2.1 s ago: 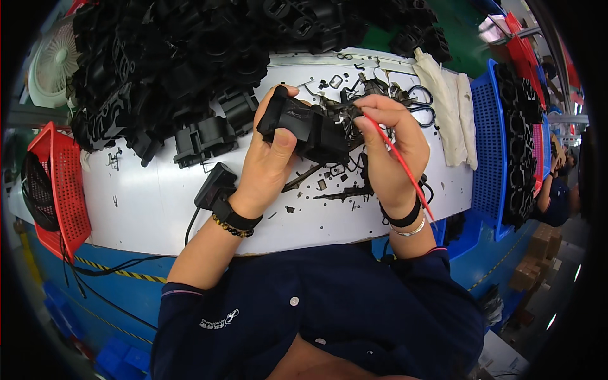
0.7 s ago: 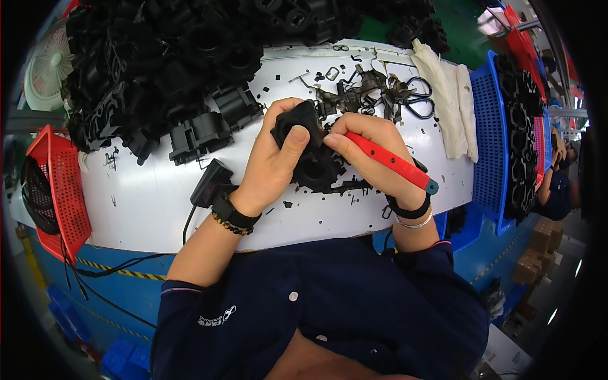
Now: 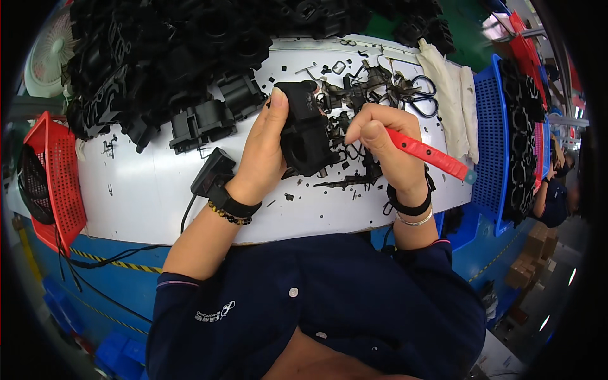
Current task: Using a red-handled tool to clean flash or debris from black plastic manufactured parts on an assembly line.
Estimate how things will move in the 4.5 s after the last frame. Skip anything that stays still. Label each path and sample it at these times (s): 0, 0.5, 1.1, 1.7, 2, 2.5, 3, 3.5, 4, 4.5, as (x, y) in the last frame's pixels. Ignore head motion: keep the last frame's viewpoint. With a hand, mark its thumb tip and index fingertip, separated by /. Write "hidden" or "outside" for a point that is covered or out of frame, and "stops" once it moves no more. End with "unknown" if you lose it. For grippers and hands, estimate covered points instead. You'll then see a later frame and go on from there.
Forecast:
red-handled trimming knife: (423, 152) (416, 147) (405, 138) (406, 129) (392, 126) (402, 141) (400, 146) (410, 146) (408, 147) (416, 147)
black plastic two-port housing: (304, 128) (304, 114) (312, 123) (314, 129) (318, 135) (310, 133) (310, 134) (316, 139) stops
left hand: (266, 85)/(314, 88) (304, 113)/(307, 81) (324, 138)/(314, 95) (328, 145)/(320, 95) (321, 147)/(331, 97) (292, 130)/(323, 98) (293, 132)/(322, 101) (308, 142)/(333, 106) (324, 150)/(329, 97) (334, 143)/(331, 101)
right hand: (356, 120)/(354, 137) (369, 108)/(366, 100) (343, 119)/(349, 125) (349, 116)/(355, 131) (364, 123)/(363, 138) (346, 136)/(347, 121) (340, 139)/(345, 125) (366, 105)/(379, 98) (366, 100)/(350, 91) (364, 110)/(350, 103)

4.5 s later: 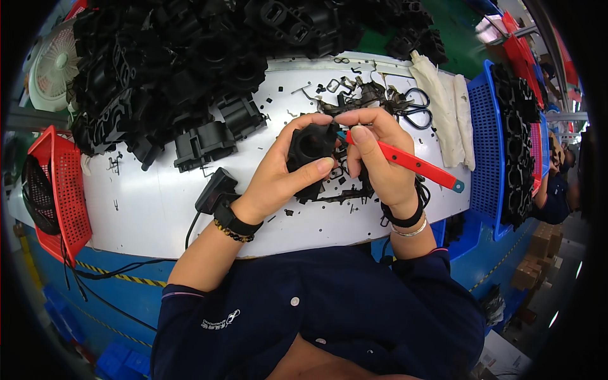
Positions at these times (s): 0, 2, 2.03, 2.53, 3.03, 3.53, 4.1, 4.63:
red-handled trimming knife: (407, 161) (401, 156) (400, 155) (384, 181) (410, 148) (367, 172) (396, 148) (384, 158)
black plastic two-port housing: (312, 156) (308, 171) (308, 170) (309, 163) (307, 162) (316, 150) (323, 118) (321, 127)
left hand: (328, 161)/(325, 120) (319, 164)/(337, 143) (320, 164)/(337, 143) (319, 151)/(336, 134) (313, 158)/(330, 122) (336, 181)/(311, 104) (287, 125)/(297, 103) (323, 155)/(276, 85)
right hand: (356, 128)/(343, 121) (345, 164)/(349, 157) (344, 164)/(349, 157) (333, 153)/(340, 146) (364, 122)/(365, 107) (320, 166)/(327, 118) (354, 126)/(354, 88) (336, 148)/(354, 76)

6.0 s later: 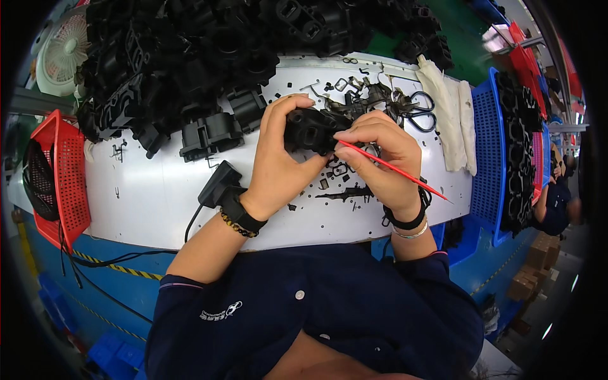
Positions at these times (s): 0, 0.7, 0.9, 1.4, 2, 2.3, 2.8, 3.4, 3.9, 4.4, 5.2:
red-handled trimming knife: (391, 168) (381, 170) (377, 180) (383, 172) (381, 176) (374, 187) (405, 165) (427, 140) (405, 150) (407, 146) (412, 166)
black plastic two-port housing: (317, 131) (314, 135) (314, 136) (313, 137) (313, 137) (313, 138) (335, 147) (321, 135) (315, 131) (313, 130) (319, 137)
left hand: (328, 154)/(308, 104) (324, 155)/(314, 102) (326, 156)/(319, 95) (324, 155)/(313, 108) (321, 156)/(315, 109) (322, 159)/(319, 109) (328, 164)/(323, 122) (320, 154)/(303, 110) (312, 148)/(295, 106) (308, 147)/(293, 107) (320, 157)/(303, 116)
right hand: (341, 151)/(344, 135) (329, 162)/(335, 152) (327, 164)/(333, 154) (331, 162)/(338, 154) (327, 166)/(334, 155) (323, 168)/(333, 159) (367, 116)/(380, 114) (376, 125)/(384, 121) (346, 150)/(353, 145) (348, 148)/(356, 143) (369, 128)/(382, 122)

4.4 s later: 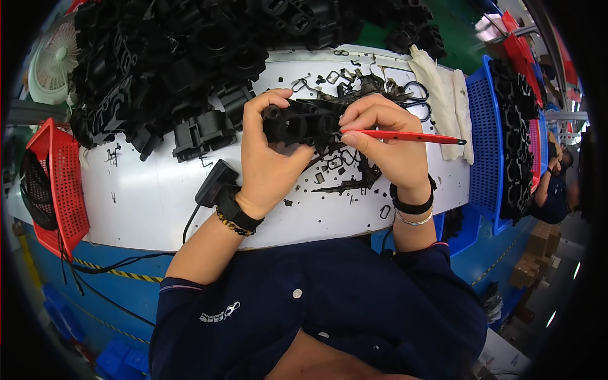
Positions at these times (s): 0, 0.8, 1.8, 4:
red-handled trimming knife: (403, 136) (409, 156) (379, 154) (530, 110)
black plastic two-port housing: (306, 123) (312, 131) (318, 129) (519, 91)
left hand: (302, 142)/(285, 101) (314, 151)/(296, 109) (330, 156)/(296, 111) (319, 161)/(335, 139)
right hand: (342, 141)/(350, 135) (363, 119)/(376, 113) (335, 157)/(336, 98) (519, 99)/(528, 90)

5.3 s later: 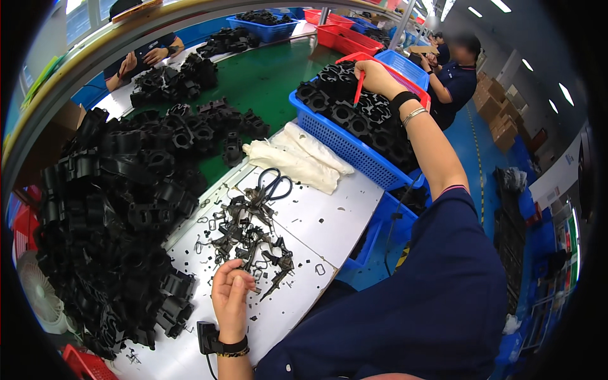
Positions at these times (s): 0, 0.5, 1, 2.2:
red-handled trimming knife: (359, 86) (362, 88) (385, 80) (360, 89)
right hand: (363, 77)/(362, 77) (363, 77)/(362, 78) (350, 83)/(367, 84) (362, 78)/(360, 78)

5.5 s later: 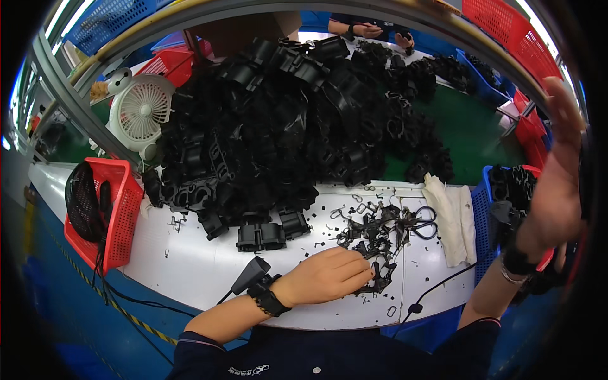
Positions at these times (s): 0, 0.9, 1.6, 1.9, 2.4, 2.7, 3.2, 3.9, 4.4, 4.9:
red-handled trimming knife: hidden (366, 155) (448, 164) (450, 220) (356, 186) (291, 143) (279, 162) (299, 142) (300, 139) (349, 82)
black plastic housing with flash sheet: hidden (306, 73) (310, 105) (323, 135) (337, 231) (325, 227) (323, 221) (337, 256) (360, 344) (374, 316)
left hand: (358, 275)/(372, 271) (351, 239)/(356, 236) (349, 238)/(353, 224) (342, 236)/(337, 199) (324, 219)/(336, 212) (320, 200)/(334, 202) (317, 203)/(328, 211) (333, 275)/(343, 270) (360, 360)/(367, 338) (374, 337)/(385, 294)

